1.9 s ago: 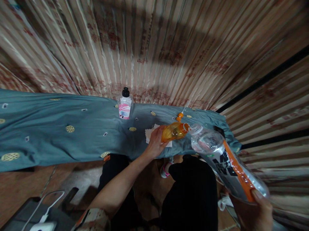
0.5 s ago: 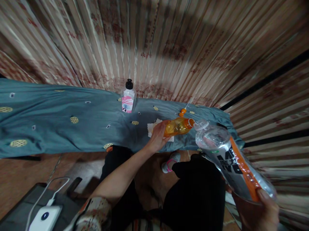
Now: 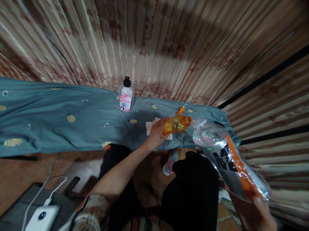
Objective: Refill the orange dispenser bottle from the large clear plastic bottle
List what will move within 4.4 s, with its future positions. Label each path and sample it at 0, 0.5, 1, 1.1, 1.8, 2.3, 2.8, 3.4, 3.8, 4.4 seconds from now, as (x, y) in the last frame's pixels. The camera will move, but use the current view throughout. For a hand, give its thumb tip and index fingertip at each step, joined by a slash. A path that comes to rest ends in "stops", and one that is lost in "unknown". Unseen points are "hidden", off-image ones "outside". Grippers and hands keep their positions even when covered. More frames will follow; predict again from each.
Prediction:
orange dispenser bottle: (176, 124) (176, 124) (176, 124) (176, 124) (176, 125) (174, 124) (174, 124) (167, 122) (166, 121) (168, 119)
large clear plastic bottle with orange and silver label: (229, 160) (230, 161) (232, 161) (232, 161) (230, 162) (229, 162) (227, 161) (220, 162) (217, 161) (216, 158)
left hand: (171, 134)/(169, 121) (171, 134)/(169, 121) (171, 134)/(170, 121) (171, 134)/(170, 121) (172, 134)/(170, 120) (171, 135)/(168, 119) (170, 134)/(168, 120) (164, 133)/(162, 117) (164, 132)/(161, 117) (165, 130)/(162, 116)
right hand: (244, 187)/(241, 177) (239, 187)/(237, 174) (238, 184)/(240, 172) (238, 185)/(239, 174) (237, 188)/(236, 175) (235, 185)/(237, 169) (233, 179)/(235, 172) (226, 181)/(227, 174) (227, 189)/(225, 172) (220, 183)/(227, 170)

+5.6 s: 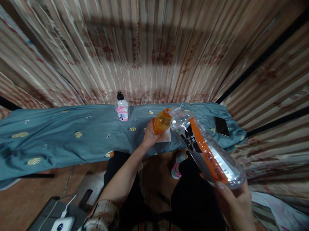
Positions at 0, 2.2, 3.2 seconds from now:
large clear plastic bottle with orange and silver label: (206, 150) (201, 152) (201, 155)
right hand: (210, 172)/(223, 157) (205, 184)/(221, 163) (201, 183)/(223, 166)

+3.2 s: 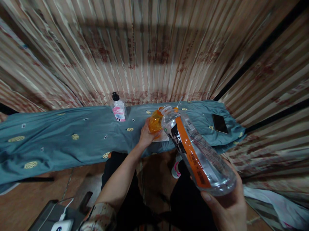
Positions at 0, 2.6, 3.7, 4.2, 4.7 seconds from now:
right hand: (196, 182)/(219, 163) (190, 181)/(218, 165) (190, 181)/(218, 165) (189, 182)/(217, 163) (187, 183)/(215, 165)

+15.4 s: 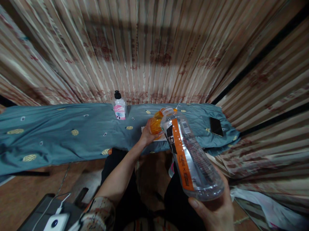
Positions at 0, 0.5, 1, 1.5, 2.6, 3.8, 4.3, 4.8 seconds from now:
right hand: (184, 189)/(207, 165) (183, 190)/(205, 165) (181, 190)/(203, 168) (182, 188)/(201, 165) (187, 186)/(202, 165) (189, 184)/(202, 162) (194, 185)/(202, 164) (191, 188)/(204, 165)

